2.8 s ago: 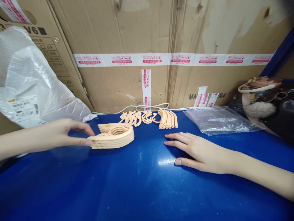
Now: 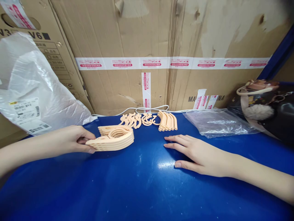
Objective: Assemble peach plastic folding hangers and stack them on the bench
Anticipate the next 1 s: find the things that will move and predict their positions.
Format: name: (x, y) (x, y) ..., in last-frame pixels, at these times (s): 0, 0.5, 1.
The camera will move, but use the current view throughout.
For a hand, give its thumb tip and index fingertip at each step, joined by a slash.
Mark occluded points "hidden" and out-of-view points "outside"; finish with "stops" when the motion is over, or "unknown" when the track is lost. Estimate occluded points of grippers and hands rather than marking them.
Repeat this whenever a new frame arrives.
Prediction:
left hand: (96, 149)/(84, 152) (95, 148)/(84, 153) (112, 131)/(113, 129)

